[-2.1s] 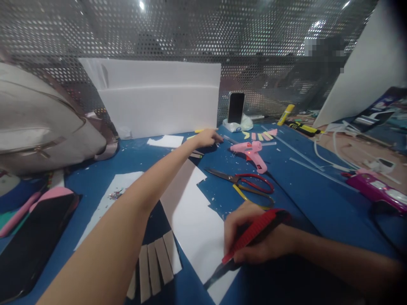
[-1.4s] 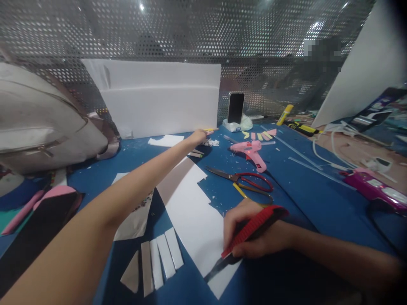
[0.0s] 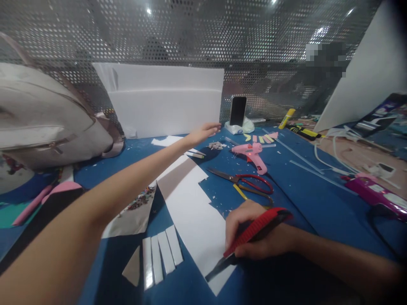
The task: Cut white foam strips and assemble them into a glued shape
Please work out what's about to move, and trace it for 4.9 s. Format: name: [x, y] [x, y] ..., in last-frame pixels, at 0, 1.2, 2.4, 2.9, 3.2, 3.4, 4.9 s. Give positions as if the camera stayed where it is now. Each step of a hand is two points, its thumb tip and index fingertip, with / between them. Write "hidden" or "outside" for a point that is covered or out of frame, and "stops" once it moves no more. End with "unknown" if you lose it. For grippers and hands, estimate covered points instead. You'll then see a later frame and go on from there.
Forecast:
red utility knife: [253, 232] [268, 203] [267, 205] [268, 209] [268, 211] [270, 207] [246, 226]
left hand: [224, 130]/[225, 127] [150, 277]/[162, 230] unknown
right hand: [234, 264]/[227, 251] [239, 198]/[235, 210] [229, 203]/[228, 196] unknown

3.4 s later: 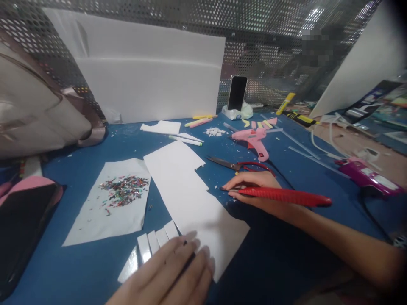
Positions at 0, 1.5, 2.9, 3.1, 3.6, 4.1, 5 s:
red utility knife: [280, 196] [259, 218] [254, 211] [256, 212] [252, 210] [251, 206] [245, 193]
right hand: [231, 194]/[227, 190] [217, 269]/[213, 256] [219, 267]/[213, 251] [219, 269]/[213, 256] [219, 269]/[214, 257] [221, 264]/[217, 250] [225, 252]/[218, 239]

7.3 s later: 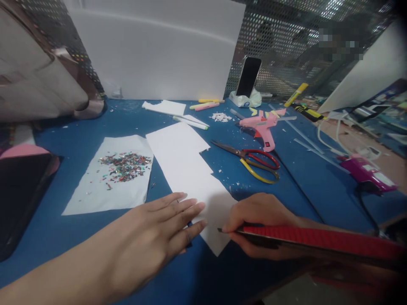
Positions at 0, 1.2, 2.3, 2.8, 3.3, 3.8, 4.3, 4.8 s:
red utility knife: [305, 240] [303, 249] [309, 240] [307, 239] [310, 252] [314, 264] [334, 286] [329, 288]
left hand: [188, 245]/[209, 226] [183, 236]/[213, 228] [184, 241]/[212, 229] [188, 246]/[213, 228] [183, 242]/[214, 228] [183, 241]/[211, 227] [183, 240]/[213, 229] [208, 230]/[208, 221]
right hand: [235, 238]/[230, 238] [243, 242]/[255, 252] [249, 232]/[251, 239] [237, 228]/[234, 232] [241, 228]/[244, 238] [245, 233]/[254, 248] [258, 243]/[262, 257] [246, 246]/[246, 247]

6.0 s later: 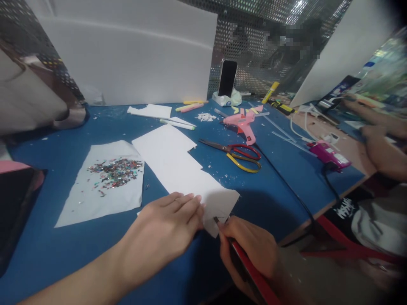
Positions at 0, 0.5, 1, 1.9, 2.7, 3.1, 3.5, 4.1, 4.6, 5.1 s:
red utility knife: [249, 268] [247, 273] [262, 285] [250, 262] [261, 272] [269, 274] [294, 243] [337, 188] [340, 187] [254, 176]
notched white foam sheet: [182, 172] [183, 172] [183, 172] [182, 171] [182, 171] [182, 169] [186, 169] [191, 174] stops
left hand: [198, 217]/[205, 208] [198, 216]/[204, 207] [200, 218]/[206, 207] [194, 218]/[204, 208] [200, 221]/[206, 208] [200, 216]/[207, 209] [200, 215]/[206, 208] [215, 222]/[219, 211] [195, 204]/[195, 213] [151, 167]/[145, 180]
right hand: [228, 234]/[226, 250] [232, 241]/[228, 259] [238, 248]/[237, 266] [219, 231]/[221, 249] [223, 247]/[236, 267] [231, 244]/[245, 268] unknown

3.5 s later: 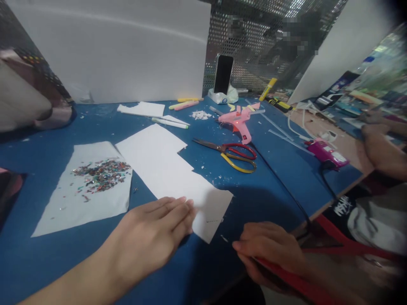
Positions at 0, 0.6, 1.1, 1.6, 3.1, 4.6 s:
red utility knife: [287, 254] [335, 197] [333, 197] [245, 179] [224, 158] [224, 158]
left hand: [188, 222]/[196, 212] [204, 229]/[209, 217] [182, 210]/[183, 219] [133, 171]/[128, 185] unknown

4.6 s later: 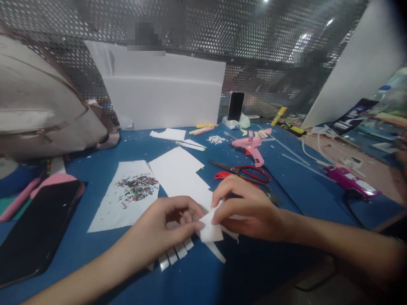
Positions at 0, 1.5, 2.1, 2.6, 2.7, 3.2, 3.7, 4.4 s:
small white foam piece: [211, 227] [203, 219] [189, 204] [190, 208] [189, 209] [190, 209] [191, 198] [190, 210]
left hand: [204, 225]/[204, 223] [204, 225]/[199, 217] [195, 209]/[187, 210] [191, 211]/[185, 213] [191, 211]/[185, 212] [190, 210]/[185, 211] [178, 188]/[174, 192] [184, 207]/[187, 211]
right hand: [219, 220]/[216, 224] [207, 226]/[197, 210] [189, 212]/[189, 199] [189, 216]/[188, 202] [188, 216]/[188, 201] [189, 219]/[190, 202] [192, 199]/[191, 192] [186, 218]/[188, 211]

